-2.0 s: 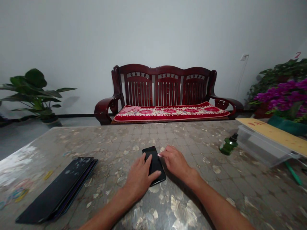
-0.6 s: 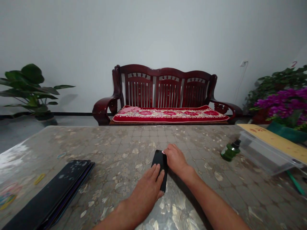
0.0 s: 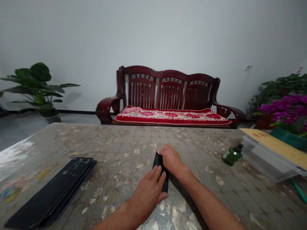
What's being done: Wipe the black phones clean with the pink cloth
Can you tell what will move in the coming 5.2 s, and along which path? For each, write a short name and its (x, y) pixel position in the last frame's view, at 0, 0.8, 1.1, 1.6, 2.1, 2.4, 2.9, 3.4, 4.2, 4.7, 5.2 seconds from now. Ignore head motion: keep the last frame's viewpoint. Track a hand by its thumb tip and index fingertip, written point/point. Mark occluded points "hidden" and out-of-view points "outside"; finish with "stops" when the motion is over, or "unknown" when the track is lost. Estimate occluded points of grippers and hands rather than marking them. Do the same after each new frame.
dark blue-black smartphone: (161, 172) (158, 161) (156, 162) (156, 161) (155, 160) (154, 160) (153, 160) (153, 163) (153, 162) (156, 164) (159, 165)
small pink cloth: (159, 153) (168, 148) (164, 147) (162, 150) (159, 152) (163, 146) (165, 146) (164, 152) (161, 154) (166, 157) (172, 159)
left hand: (166, 197)/(165, 174) (151, 180)/(158, 165) (148, 177)/(155, 163) (147, 177)/(154, 164) unknown
right hand: (164, 153)/(160, 155) (172, 151)/(166, 149) (168, 152)/(160, 149) (166, 155)/(158, 153) (163, 158)/(155, 155) (167, 149)/(161, 146) (166, 147)/(162, 145) (168, 155)/(161, 155) (164, 157)/(160, 158) (169, 159)/(164, 161) (176, 158)/(172, 161)

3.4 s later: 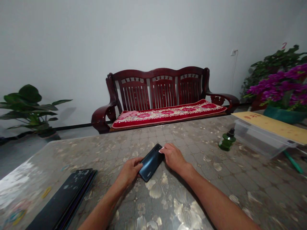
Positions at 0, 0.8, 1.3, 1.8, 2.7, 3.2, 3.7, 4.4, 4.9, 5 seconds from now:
dark blue-black smartphone: (152, 162) (152, 161) (155, 163) (157, 164) (160, 164) (160, 164) (160, 164) (160, 165) stops
small pink cloth: (161, 150) (158, 153) (164, 154) (169, 155) (174, 154) (173, 151) (172, 150) (167, 159) (161, 155) (157, 157)
left hand: (146, 166)/(149, 162) (151, 178)/(148, 161) (149, 177)/(149, 156) (152, 177)/(151, 155) (155, 177)/(152, 161) (155, 178)/(152, 162) (155, 178)/(152, 161) (155, 178)/(152, 162) (153, 180)/(151, 160) (153, 179)/(151, 158)
right hand: (165, 152)/(159, 153) (161, 155)/(158, 157) (166, 156)/(163, 158) (173, 154)/(170, 157) (177, 154)/(175, 158) (176, 150)/(174, 153) (175, 150)/(173, 153) (169, 158)/(168, 161) (163, 155)/(162, 159) (160, 157)/(159, 161)

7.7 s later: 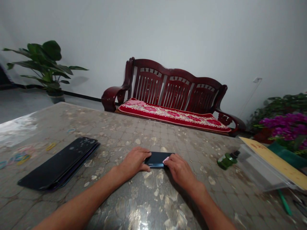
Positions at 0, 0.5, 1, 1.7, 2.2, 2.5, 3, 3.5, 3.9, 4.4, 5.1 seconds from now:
dark blue-black smartphone: (158, 160) (160, 159) (160, 160) (160, 159) (161, 158) (161, 156) stops
small pink cloth: (166, 160) (170, 158) (173, 158) (171, 160) (174, 158) (175, 155) (165, 154) (170, 153) (177, 152) (177, 152) (173, 156)
left hand: (150, 173)/(152, 155) (151, 170)/(152, 156) (150, 170)/(152, 155) (151, 169)/(152, 157) (152, 165)/(153, 157) (153, 161)/(152, 158) (154, 159)/(151, 157) (155, 158)/(151, 157) (154, 157)/(150, 157) (154, 157)/(150, 157) (154, 163)/(152, 158)
right hand: (169, 163)/(164, 164) (173, 159)/(168, 161) (175, 161)/(171, 162) (174, 162)/(169, 163) (177, 159)/(171, 160) (177, 158)/(171, 157) (167, 159)/(161, 156) (172, 157)/(166, 155) (178, 156)/(173, 153) (177, 156)/(172, 153) (175, 159)/(169, 158)

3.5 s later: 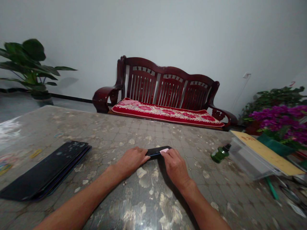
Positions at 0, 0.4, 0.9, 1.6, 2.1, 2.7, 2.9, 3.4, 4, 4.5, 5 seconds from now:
dark blue-black smartphone: (156, 153) (156, 152) (156, 152) (157, 154) (158, 156) (157, 156) (156, 157) (151, 157) (154, 157) stops
small pink cloth: (164, 151) (172, 149) (171, 150) (167, 154) (172, 153) (165, 146) (158, 147) (148, 149) (153, 151) (166, 151) (165, 144)
left hand: (149, 157)/(145, 157) (148, 156)/(145, 156) (148, 156)/(145, 157) (149, 162)/(147, 157) (147, 166)/(148, 156) (155, 174)/(156, 165) (155, 175)/(155, 164) (148, 171)/(153, 163) (148, 172)/(154, 164) (144, 171)/(152, 161) (146, 172)/(152, 162)
right hand: (166, 155)/(161, 153) (172, 153)/(167, 151) (171, 153)/(166, 151) (169, 157)/(164, 156) (175, 153)/(173, 156) (167, 145)/(165, 149) (161, 147)/(158, 150) (149, 148)/(148, 152) (156, 152)/(152, 154) (169, 152)/(165, 152) (167, 145)/(163, 144)

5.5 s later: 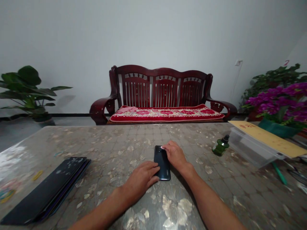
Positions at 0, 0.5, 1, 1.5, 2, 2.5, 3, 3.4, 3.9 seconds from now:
small pink cloth: (163, 148) (161, 146) (161, 149) (162, 151) (164, 154) (167, 146) (161, 152) stops
left hand: (157, 178)/(161, 171) (156, 183)/(160, 170) (158, 183)/(161, 170) (157, 181)/(161, 170) (157, 182)/(161, 170) (157, 182)/(160, 170) (158, 179)/(160, 173) (158, 180)/(159, 175) (158, 181)/(158, 177)
right hand: (166, 147)/(161, 149) (165, 148)/(161, 150) (164, 150)/(160, 152) (165, 154)/(159, 152) (167, 156)/(160, 154) (165, 145)/(164, 146) (165, 155)/(161, 158) (165, 153)/(161, 155) (165, 156)/(159, 156)

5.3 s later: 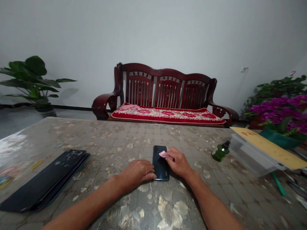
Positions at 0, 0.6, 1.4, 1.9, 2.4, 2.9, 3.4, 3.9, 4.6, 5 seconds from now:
dark blue-black smartphone: (161, 164) (160, 165) (155, 162) (152, 163) (154, 162) stops
small pink cloth: (164, 155) (175, 146) (166, 153) (157, 157) (161, 153) (161, 155) (164, 157) (166, 158) (164, 157) (168, 154)
left hand: (155, 177)/(152, 177) (152, 156)/(168, 153) (142, 170)/(146, 158) (143, 172)/(146, 155) (148, 174)/(147, 158) (148, 173)/(147, 160) stops
right hand: (166, 158)/(161, 158) (176, 147)/(172, 146) (169, 155)/(163, 154) (159, 161)/(155, 162) (162, 156)/(159, 157) (162, 159)/(158, 160) (164, 160)/(162, 162) (167, 162)/(164, 163) (166, 161)/(162, 162) (169, 155)/(165, 155)

